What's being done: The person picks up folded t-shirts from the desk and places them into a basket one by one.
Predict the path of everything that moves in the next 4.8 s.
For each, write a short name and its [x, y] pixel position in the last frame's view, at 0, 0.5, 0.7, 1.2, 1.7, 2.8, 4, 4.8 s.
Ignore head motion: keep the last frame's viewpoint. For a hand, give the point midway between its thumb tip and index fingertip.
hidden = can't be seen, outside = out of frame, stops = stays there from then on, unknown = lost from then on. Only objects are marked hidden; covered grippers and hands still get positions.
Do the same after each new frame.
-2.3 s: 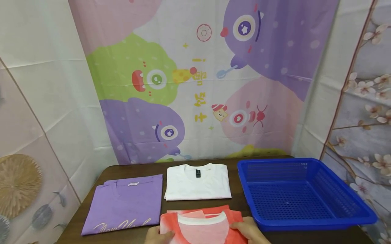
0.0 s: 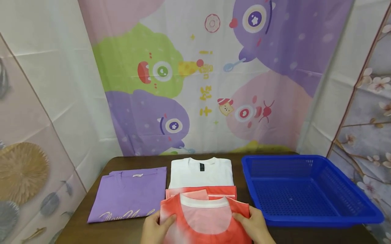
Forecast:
red and pink folded t-shirt: [205, 220] [208, 216] [210, 214] [212, 205] [235, 187] [281, 174] [316, 175] [315, 189]
left hand: [173, 211] [176, 205] [178, 202] [180, 193] [197, 178] [241, 162] [274, 172] [276, 189]
right hand: [231, 207] [234, 202] [236, 199] [241, 188] [265, 172] [309, 158] [344, 161] [341, 181]

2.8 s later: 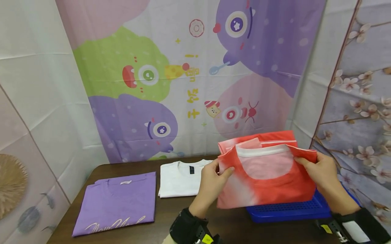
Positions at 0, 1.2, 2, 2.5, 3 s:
red and pink folded t-shirt: [266, 171] [298, 171] [299, 184] [297, 186] [293, 186]
left hand: [228, 162] [260, 170] [262, 186] [262, 193] [260, 188]
right hand: [292, 155] [323, 156] [321, 175] [319, 178] [312, 178]

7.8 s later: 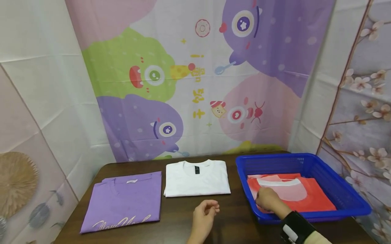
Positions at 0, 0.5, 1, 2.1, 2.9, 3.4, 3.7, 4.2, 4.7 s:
white folded t-shirt: [197, 178] [197, 178] [197, 178] [197, 178] [197, 178] [198, 180] [199, 187] [202, 205] [203, 211]
left hand: [213, 202] [199, 193] [180, 188] [165, 186] [171, 186] [170, 189] [170, 195] [171, 215] [170, 217]

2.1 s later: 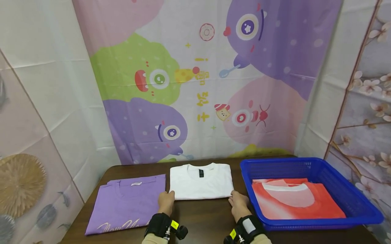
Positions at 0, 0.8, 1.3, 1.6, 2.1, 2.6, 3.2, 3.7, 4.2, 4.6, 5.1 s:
white folded t-shirt: [201, 182] [201, 181] [202, 184] [203, 190] [206, 209] [207, 215] [207, 218] [210, 233] stops
left hand: [169, 189] [175, 189] [174, 192] [174, 198] [174, 218] [173, 220] [172, 217] [173, 235] [174, 235] [175, 226] [174, 223]
right hand: [230, 189] [229, 188] [229, 189] [230, 197] [237, 213] [237, 217] [236, 218] unknown

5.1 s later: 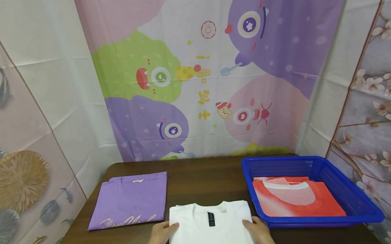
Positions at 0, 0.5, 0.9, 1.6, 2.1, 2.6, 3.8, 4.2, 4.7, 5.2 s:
white folded t-shirt: [211, 230] [211, 229] [211, 227] [210, 227] [209, 228] [212, 227] [226, 214] [238, 207] [249, 202] [263, 195]
left hand: [175, 220] [177, 218] [175, 217] [174, 217] [173, 218] [175, 218] [189, 198] [198, 190] [209, 184] [221, 180]
right hand: [244, 216] [243, 215] [242, 214] [240, 216] [238, 217] [243, 217] [258, 197] [268, 191] [278, 185] [290, 178]

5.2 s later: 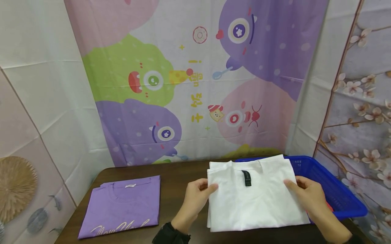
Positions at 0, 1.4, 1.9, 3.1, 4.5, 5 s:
white folded t-shirt: [255, 194] [286, 183] [293, 179] [297, 189] [288, 191] [288, 192]
left hand: [215, 181] [245, 170] [254, 169] [260, 183] [235, 181] [225, 185]
right hand: [280, 177] [313, 167] [319, 165] [324, 179] [314, 180] [314, 181]

